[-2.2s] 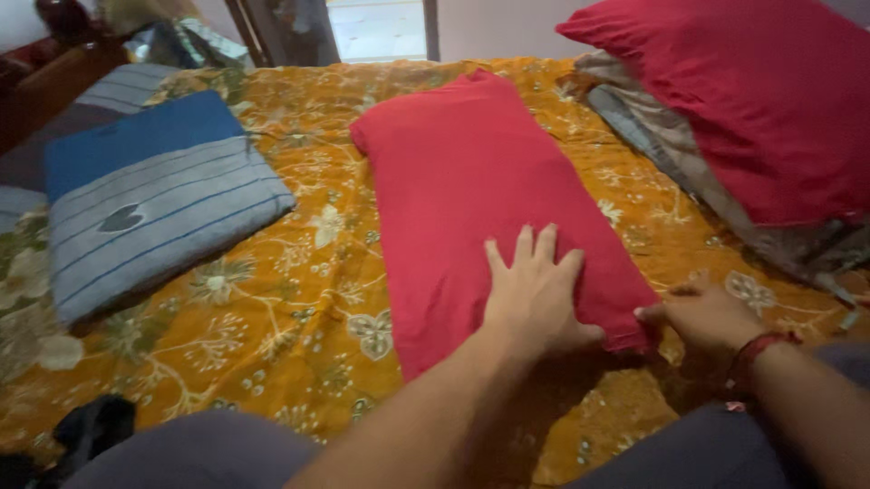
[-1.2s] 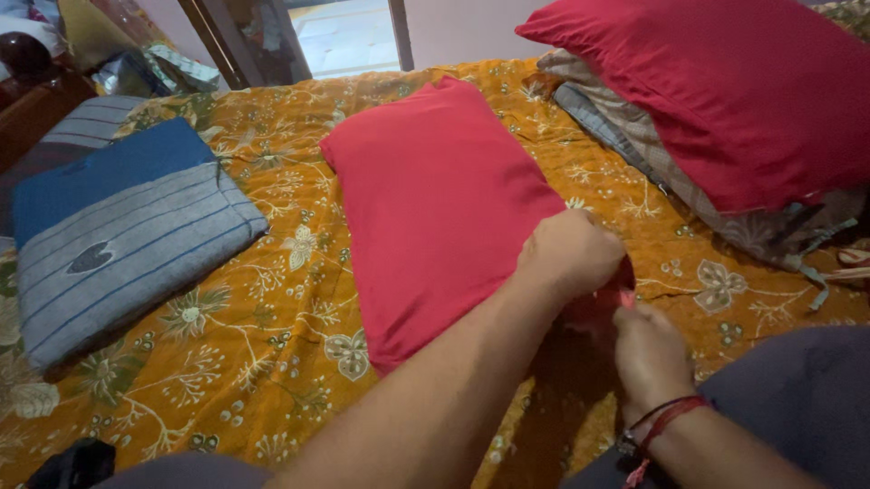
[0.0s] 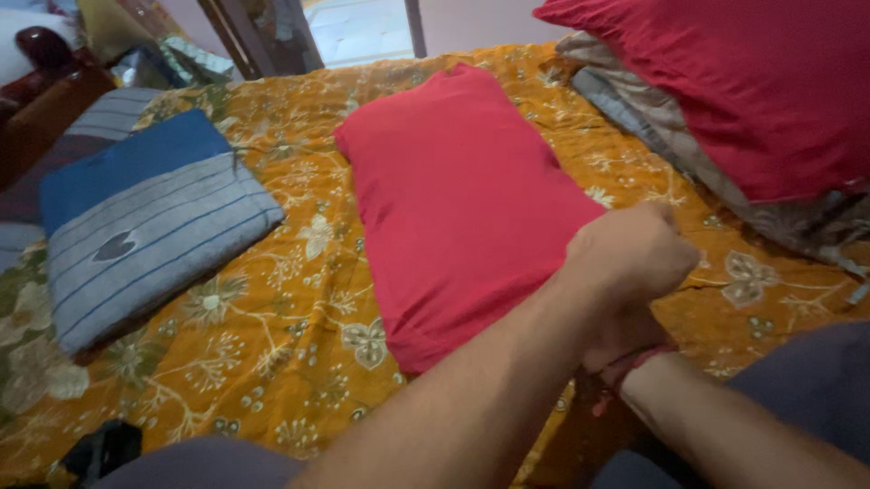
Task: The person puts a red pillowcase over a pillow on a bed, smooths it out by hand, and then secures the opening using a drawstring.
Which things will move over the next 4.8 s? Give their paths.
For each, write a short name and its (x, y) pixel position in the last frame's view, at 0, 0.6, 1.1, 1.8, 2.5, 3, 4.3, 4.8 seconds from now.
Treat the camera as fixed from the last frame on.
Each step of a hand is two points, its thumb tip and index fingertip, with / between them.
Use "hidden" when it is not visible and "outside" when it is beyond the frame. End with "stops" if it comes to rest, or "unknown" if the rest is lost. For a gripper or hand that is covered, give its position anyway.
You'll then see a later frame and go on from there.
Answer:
pillow in red pillowcase: (465, 204) (448, 199) (478, 199) (473, 196) (455, 206) (468, 216) (442, 207) (451, 201)
left hand: (671, 256)/(663, 241) (679, 243)/(666, 234) (503, 259)/(496, 249) (425, 297)/(424, 301) (377, 329)/(376, 348) (432, 309)/(395, 297) (574, 256)/(568, 248) (667, 253)/(657, 247)
right hand: (570, 261)/(564, 242) (547, 263)/(534, 250) (548, 228)/(530, 220) (486, 251)/(457, 243) (444, 294)/(437, 294) (552, 296)/(546, 285) (575, 278)/(567, 260) (576, 263)/(554, 260)

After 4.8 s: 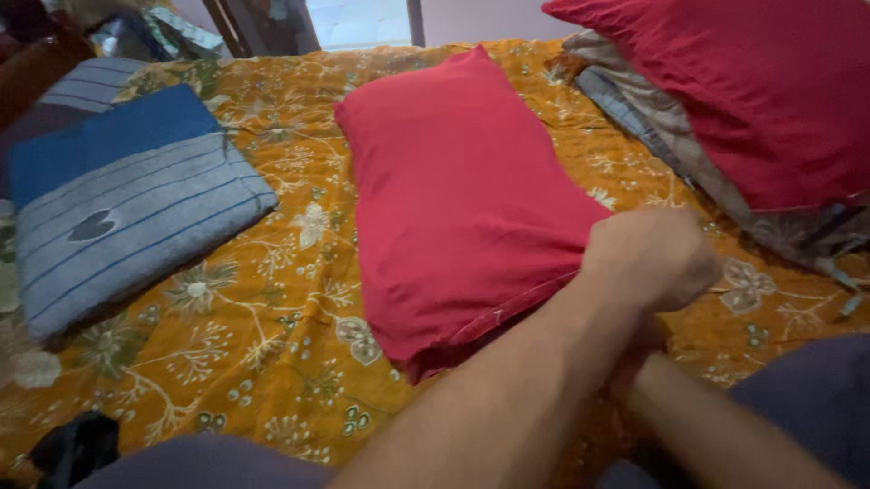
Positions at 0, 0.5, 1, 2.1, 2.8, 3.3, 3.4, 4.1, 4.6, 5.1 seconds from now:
pillow in red pillowcase: (459, 197) (467, 199) (481, 211) (429, 187) (444, 215) (437, 204) (440, 214) (448, 230) (417, 248) (423, 250)
left hand: (695, 264)/(680, 256) (623, 303)/(616, 264) (436, 334)/(393, 331) (343, 282)/(354, 298) (340, 278)/(342, 269) (429, 275)/(391, 213) (423, 285)/(379, 228) (362, 256)/(318, 251) (466, 264)/(418, 194) (513, 310)/(447, 213)
right hand: (588, 269)/(564, 265) (608, 255)/(592, 249) (551, 288)/(532, 274) (414, 267)/(399, 264) (400, 419)/(395, 415) (457, 265)/(469, 206) (460, 272)/(473, 212) (533, 301)/(528, 298) (500, 227)/(511, 263) (494, 165)/(515, 181)

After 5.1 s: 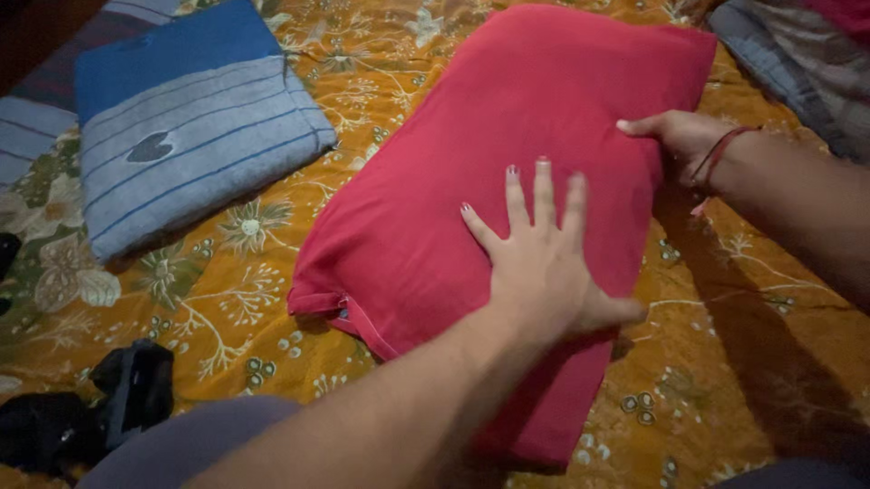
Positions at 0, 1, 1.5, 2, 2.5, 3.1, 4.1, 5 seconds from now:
pillow in red pillowcase: (510, 217) (547, 205) (540, 205) (549, 193) (561, 211) (580, 211) (556, 198) (547, 209)
left hand: (632, 311)/(558, 177) (603, 328)/(565, 230) (584, 317)/(554, 210) (548, 267)/(526, 204) (546, 309)/(515, 244) (511, 281)/(476, 192) (499, 158)/(465, 115) (422, 173)/(353, 150)
right hand: (613, 120)/(629, 143) (583, 282)/(566, 238) (584, 271)/(557, 216) (544, 301)/(536, 220) (573, 341)/(555, 261) (516, 279)/(531, 214) (533, 194)/(525, 179) (558, 274)/(545, 216)

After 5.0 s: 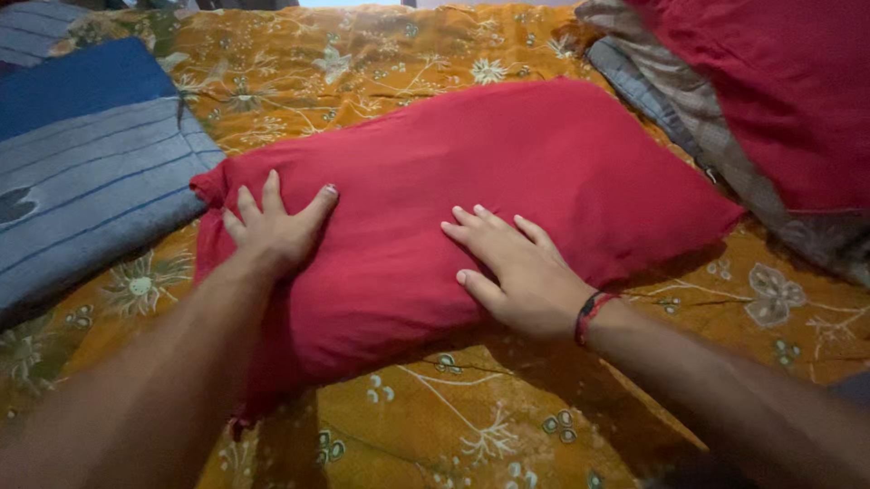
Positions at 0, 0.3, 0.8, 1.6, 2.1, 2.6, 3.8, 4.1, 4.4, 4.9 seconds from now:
pillow in red pillowcase: (455, 220) (460, 213) (452, 209) (461, 200) (443, 216) (444, 199) (450, 216) (458, 212) (477, 211) (475, 207)
left hand: (334, 192)/(265, 173) (318, 157)/(261, 146) (284, 148)/(236, 148) (352, 222)/(321, 164) (344, 278)/(337, 207) (303, 188)/(284, 149) (310, 126)/(298, 140) (326, 163)/(294, 148) (341, 169)/(302, 142) (427, 258)/(351, 171)
right hand: (464, 280)/(450, 227) (471, 263)/(459, 213) (451, 244)/(447, 201) (397, 217)/(409, 161) (399, 216)/(405, 182) (423, 145)/(440, 131) (422, 221)/(429, 167) (424, 213)/(435, 162) (425, 202)/(444, 167) (465, 255)/(462, 200)

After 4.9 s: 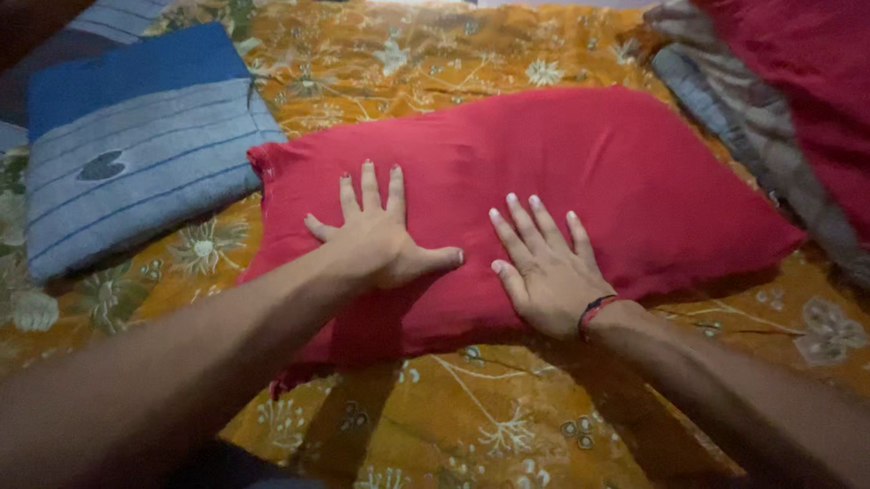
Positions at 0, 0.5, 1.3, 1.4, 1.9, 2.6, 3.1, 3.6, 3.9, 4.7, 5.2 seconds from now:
pillow in red pillowcase: (510, 215) (503, 214) (506, 217) (492, 220) (479, 229) (503, 213) (507, 213) (512, 217) (505, 209) (496, 212) (508, 206)
left hand: (458, 264)/(386, 172) (462, 256)/(387, 167) (506, 281)/(455, 190) (501, 284)/(451, 192) (496, 293)/(441, 198) (506, 281)/(451, 186) (507, 286)/(456, 189) (508, 287)/(457, 187) (510, 280)/(461, 185) (358, 129)/(321, 122) (321, 145)/(271, 135)
right hand: (496, 263)/(497, 207) (546, 241)/(560, 181) (667, 204)/(679, 166) (677, 218)/(695, 175) (674, 172)/(678, 157) (613, 113)/(631, 127) (597, 106)/(625, 133) (510, 124)/(519, 113) (466, 164)/(486, 122) (476, 213)/(484, 159) (492, 263)/(490, 201)

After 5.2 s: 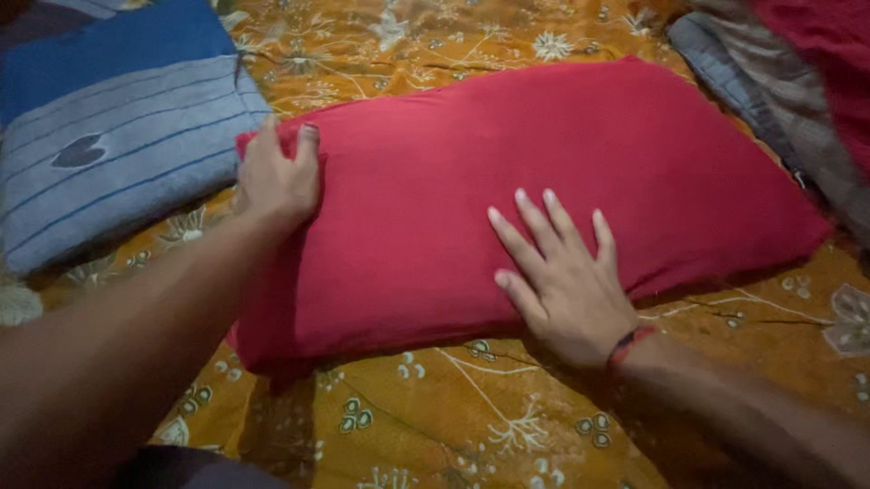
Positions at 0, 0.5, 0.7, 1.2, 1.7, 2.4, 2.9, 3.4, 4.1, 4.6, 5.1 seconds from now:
pillow in red pillowcase: (514, 206) (512, 228) (525, 230) (513, 182) (548, 233) (541, 201) (546, 203) (542, 212) (550, 211) (550, 212) (560, 209)
left hand: (311, 138)/(259, 126) (320, 190)/(309, 226) (326, 195)/(341, 229) (398, 219)/(400, 271) (410, 297)/(328, 325) (368, 307)/(344, 299) (507, 395)/(477, 368) (444, 306)/(464, 267) (443, 380)/(432, 394) (433, 337)/(389, 345) (471, 341)/(459, 350)
right hand: (495, 272)/(494, 203) (652, 254)/(741, 226) (672, 262)/(764, 281) (638, 86)/(661, 44) (634, 326)/(691, 293) (624, 260)/(662, 192) (590, 406)/(610, 364) (549, 437)/(555, 436) outside outside outside

